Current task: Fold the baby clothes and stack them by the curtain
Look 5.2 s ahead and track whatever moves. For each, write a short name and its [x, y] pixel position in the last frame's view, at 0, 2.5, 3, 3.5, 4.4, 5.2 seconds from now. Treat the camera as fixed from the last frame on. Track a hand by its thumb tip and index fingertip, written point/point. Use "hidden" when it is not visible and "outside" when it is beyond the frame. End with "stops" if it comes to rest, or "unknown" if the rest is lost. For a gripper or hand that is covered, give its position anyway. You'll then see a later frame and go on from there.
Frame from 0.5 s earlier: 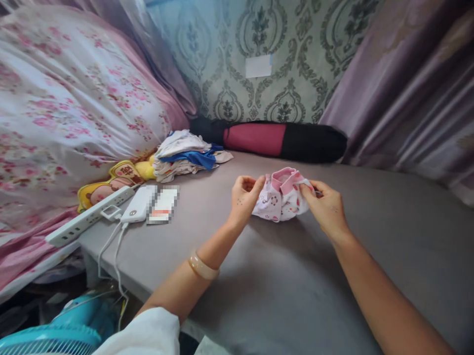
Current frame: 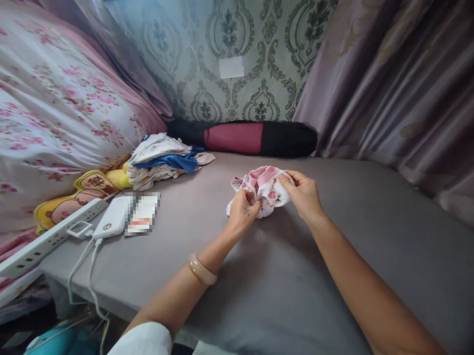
white baby shirt with pink heart print: [263, 190] [291, 163] [279, 159] [278, 164] [264, 233] [258, 225]
right hand: [279, 175]/[277, 172] [351, 112]/[345, 121] [336, 113]/[332, 123] [351, 105]/[342, 113] [308, 178]/[304, 180] [289, 182]/[287, 183]

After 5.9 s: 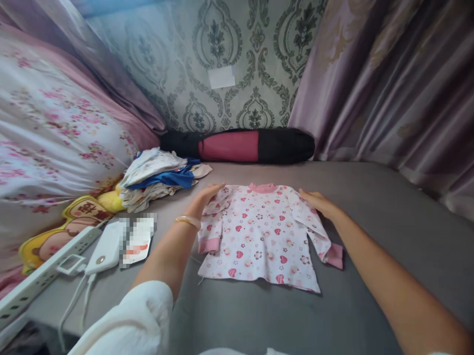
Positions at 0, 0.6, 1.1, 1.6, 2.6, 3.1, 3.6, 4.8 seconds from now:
right hand: [298, 190]/[296, 200] [313, 203]/[312, 203] [341, 206]/[335, 213] [341, 202]/[337, 201] [305, 254]/[322, 269] [308, 276]/[329, 287] [303, 247]/[309, 256] [265, 214]/[269, 201]

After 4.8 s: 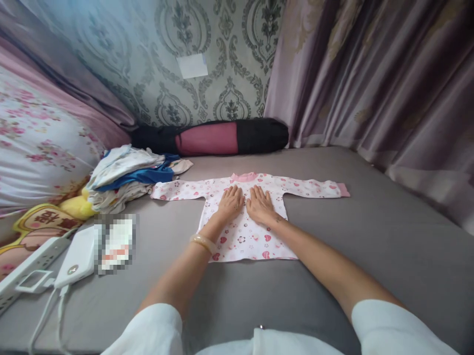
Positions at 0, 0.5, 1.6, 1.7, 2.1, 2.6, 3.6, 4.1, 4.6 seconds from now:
left hand: [243, 198]/[241, 190] [241, 183]/[234, 176] [230, 189]/[227, 183] [230, 189]/[227, 183] [230, 190]/[226, 183] [230, 190]/[225, 183] [283, 190]/[279, 181] [287, 191]/[282, 180] [251, 184]/[247, 177]
right hand: [248, 200]/[251, 189] [250, 182]/[255, 174] [291, 188]/[294, 183] [300, 188]/[301, 184] [330, 190]/[328, 183] [327, 192]/[335, 186] [332, 170]/[329, 165] [323, 171]/[321, 165] [315, 167]/[314, 162]

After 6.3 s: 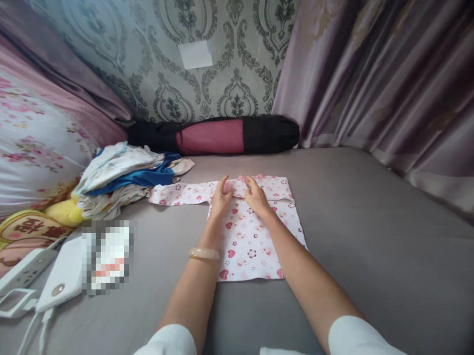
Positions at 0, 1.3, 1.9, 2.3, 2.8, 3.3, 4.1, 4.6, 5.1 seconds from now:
left hand: [232, 190]/[231, 177] [226, 191]/[230, 187] [234, 194]/[236, 184] [238, 194]/[235, 186] [237, 194]/[230, 185] [223, 185]/[222, 180] [162, 195]/[154, 194] [155, 184]/[151, 182] [157, 161]/[161, 155]
right hand: [247, 191]/[242, 176] [271, 185]/[283, 179] [240, 192]/[240, 182] [243, 184]/[244, 176] [265, 189]/[271, 179] [256, 193]/[260, 182] [216, 190]/[221, 182] [215, 190]/[219, 182] [211, 192]/[218, 183]

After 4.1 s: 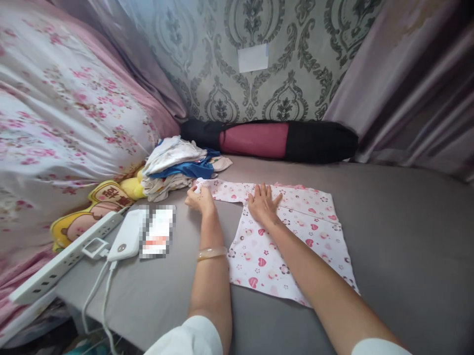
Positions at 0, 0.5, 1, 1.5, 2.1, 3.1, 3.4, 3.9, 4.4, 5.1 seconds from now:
left hand: [202, 188]/[196, 186] [199, 177]/[196, 175] [209, 158]/[212, 152] [269, 166]/[263, 155] [318, 215]/[316, 205] [259, 200]/[261, 186] [279, 203]/[282, 191] [277, 198]/[268, 188] [276, 196]/[265, 186] [275, 197]/[268, 188]

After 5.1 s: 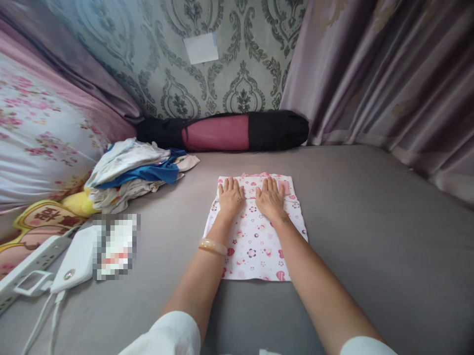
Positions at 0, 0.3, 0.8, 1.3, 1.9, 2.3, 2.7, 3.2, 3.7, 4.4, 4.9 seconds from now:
white baby shirt with pink heart print: [253, 225] [253, 225] [253, 225] [253, 225] [253, 225] [253, 228] [253, 231] [253, 226] [253, 211] [253, 196] [254, 193]
left hand: [242, 187]/[236, 179] [239, 186]/[232, 179] [238, 186]/[230, 179] [249, 233]/[244, 212] [214, 252]/[212, 231] [201, 255]/[193, 260] [200, 263]/[191, 268] [194, 244]/[193, 243] [189, 197]/[206, 198] [199, 176]/[212, 176] [203, 172]/[214, 172]
right hand: [258, 187]/[265, 178] [262, 187]/[269, 178] [273, 186]/[282, 179] [258, 237]/[256, 217] [291, 256]/[281, 236] [310, 258]/[313, 260] [311, 264]/[318, 272] [317, 249]/[314, 242] [313, 214]/[305, 204] [305, 182]/[293, 179] [300, 174]/[290, 173]

